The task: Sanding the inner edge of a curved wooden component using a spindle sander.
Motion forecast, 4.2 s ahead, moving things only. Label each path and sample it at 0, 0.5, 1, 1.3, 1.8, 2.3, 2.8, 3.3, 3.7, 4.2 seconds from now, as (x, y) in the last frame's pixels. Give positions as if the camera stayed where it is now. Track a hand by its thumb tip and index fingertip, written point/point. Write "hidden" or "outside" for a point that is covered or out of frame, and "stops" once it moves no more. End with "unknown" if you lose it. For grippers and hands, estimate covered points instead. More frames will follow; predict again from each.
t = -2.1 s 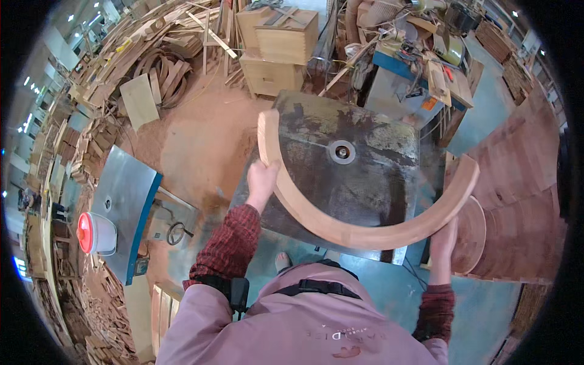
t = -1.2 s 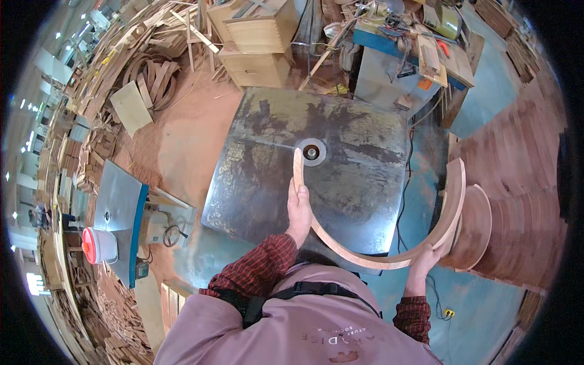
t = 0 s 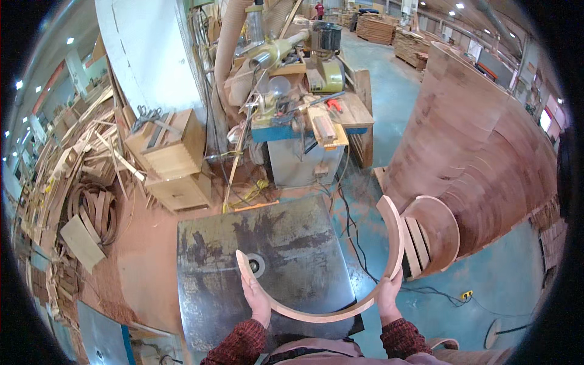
curved semicircular wooden piece: (339, 316) (332, 307) (321, 296) (325, 284) (298, 269) (268, 267) (245, 277) (241, 288) (241, 305) (266, 306)
left hand: (252, 280)/(244, 272) (245, 266)/(241, 257) (239, 249)/(238, 244) (231, 239)/(227, 233) (211, 229)/(210, 226) (193, 232)/(193, 228) (168, 261)/(168, 258) (161, 288)/(162, 285) (166, 316)/(165, 311) (199, 324)/(184, 318)
right hand: (386, 278)/(397, 262) (378, 275)/(393, 257) (366, 268)/(382, 252) (360, 257)/(374, 243) (338, 237)/(351, 223) (314, 227)/(329, 213) (277, 227)/(289, 211) (261, 235)/(270, 217) (252, 245)/(260, 226) (258, 254)/(256, 235)

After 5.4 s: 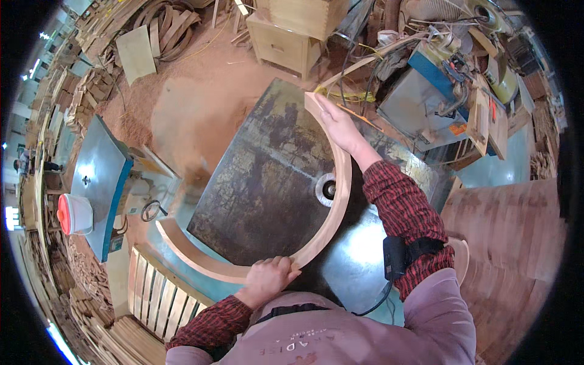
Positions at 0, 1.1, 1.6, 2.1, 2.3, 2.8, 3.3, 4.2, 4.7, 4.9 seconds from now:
curved semicircular wooden piece: (297, 261) (281, 281) (279, 284) (278, 280) (276, 286) (245, 297) (301, 327) (418, 289) (431, 268) (431, 266)
left hand: (298, 273)/(287, 265) (281, 291)/(276, 287) (269, 301)/(264, 296) (265, 297)/(260, 292) (261, 302)/(256, 297) (246, 306)/(236, 298) outside (381, 221)/(396, 205) (392, 194)/(395, 188) (391, 191)/(393, 185)
right hand: (321, 111)/(318, 96) (350, 166)/(348, 147) (352, 180)/(355, 161) (355, 185)/(358, 166) (349, 194)/(354, 175) (370, 237)/(378, 215) (317, 316)/(379, 312) (373, 342)/(379, 332) (390, 338)/(377, 330) (395, 335)/(381, 327)

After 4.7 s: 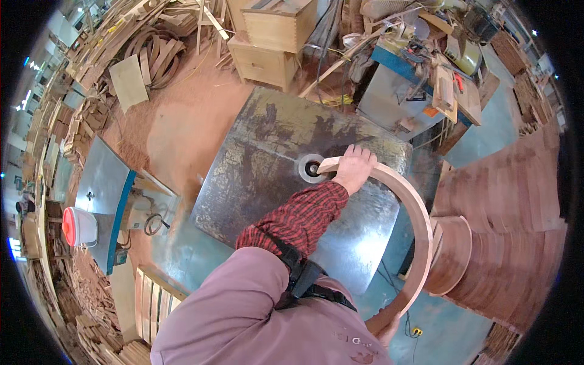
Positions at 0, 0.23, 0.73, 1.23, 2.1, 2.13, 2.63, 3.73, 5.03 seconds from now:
curved semicircular wooden piece: (422, 230) (423, 228) (420, 230) (416, 230) (391, 211) (390, 209) (357, 188) (304, 166) (281, 157)
left hand: (367, 166)/(369, 160) (366, 163)/(367, 157) (362, 168)/(362, 162) (349, 169)/(351, 157) (305, 172)/(304, 159) (304, 172)/(302, 160) (267, 178)/(260, 170) (213, 188)/(203, 185) (187, 208)/(176, 210)
right hand: (401, 314)/(386, 310) (406, 310)/(390, 305) (403, 313)/(388, 308) (402, 310)/(390, 303) (396, 298)/(387, 293) (396, 298)/(386, 293) (392, 278)/(384, 277) (370, 234)/(371, 232) (357, 236)/(362, 219)

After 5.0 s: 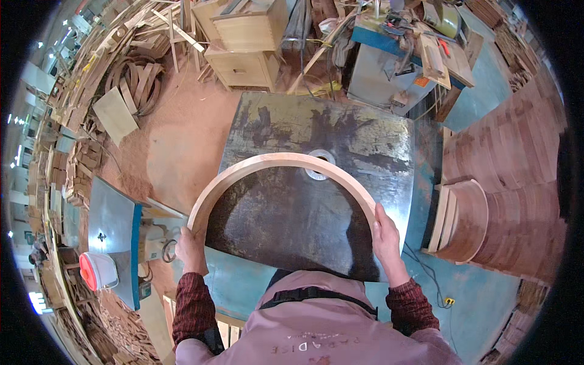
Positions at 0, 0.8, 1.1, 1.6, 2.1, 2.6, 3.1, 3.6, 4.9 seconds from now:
curved semicircular wooden piece: (285, 160) (207, 138) (193, 128) (272, 115) (374, 252) (387, 275) (390, 275) (392, 269) (376, 244)
left hand: (201, 230)/(190, 235) (169, 226)/(165, 233) (167, 212)/(163, 219) (194, 234)/(186, 235) (255, 221)/(273, 226) (311, 206)/(304, 195) (317, 202)/(305, 191) (319, 196)/(308, 185) (313, 162)/(310, 152)
right hand: (377, 224)/(379, 206) (307, 151)/(301, 133) (295, 129)/(290, 115) (399, 144)/(396, 127) (439, 217)/(441, 208) (433, 250)/(432, 248) (434, 252)/(440, 243) (435, 249)/(441, 240) (424, 230)/(440, 223)

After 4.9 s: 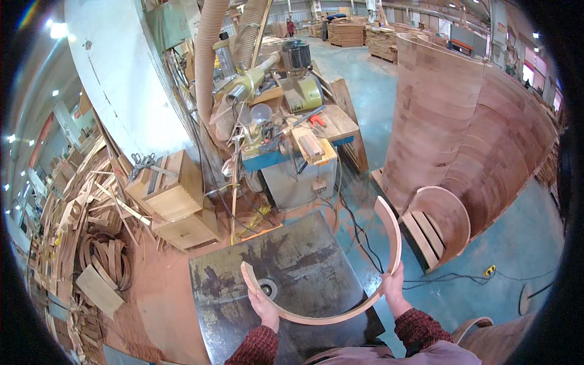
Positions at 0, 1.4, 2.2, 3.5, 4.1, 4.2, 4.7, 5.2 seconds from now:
curved semicircular wooden piece: (347, 316) (290, 288) (260, 303) (269, 341) (277, 345) (275, 345) (278, 353) outside
left hand: (258, 290)/(254, 284) (212, 270)/(212, 267) (185, 304)/(188, 302) (203, 364)/outside (286, 339)/(279, 341) (287, 339)/(279, 341) (291, 352)/(282, 352) outside
right hand: (385, 276)/(397, 259) (324, 243)/(338, 229) (278, 247)/(286, 232) (264, 281)/(266, 265) (253, 276)/(257, 260) (239, 261)/(238, 248) (236, 262)/(229, 252) (254, 275)/(248, 264)

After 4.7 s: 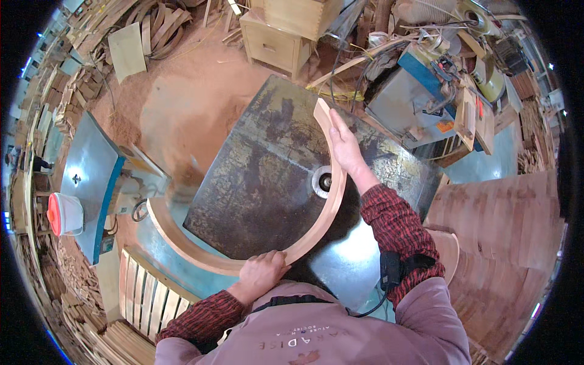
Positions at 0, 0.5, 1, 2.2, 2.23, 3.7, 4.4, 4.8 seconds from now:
curved semicircular wooden piece: (279, 261) (253, 281) (245, 289) (241, 273) (241, 270) (417, 277) (425, 257) (426, 260)
left hand: (289, 267)/(281, 258) (266, 283)/(264, 275) (260, 291)/(255, 287) (238, 282)/(228, 278) (239, 278)/(230, 273) (379, 202)/(387, 186) (376, 180)/(374, 172) (386, 189)/(386, 184)
right hand: (332, 128)/(333, 110) (337, 160)/(341, 143) (339, 190)/(347, 171) (347, 221)/(356, 199) (339, 229)/(350, 205) (365, 338)/(366, 331) (386, 326)/(378, 318) (385, 333)/(373, 325)

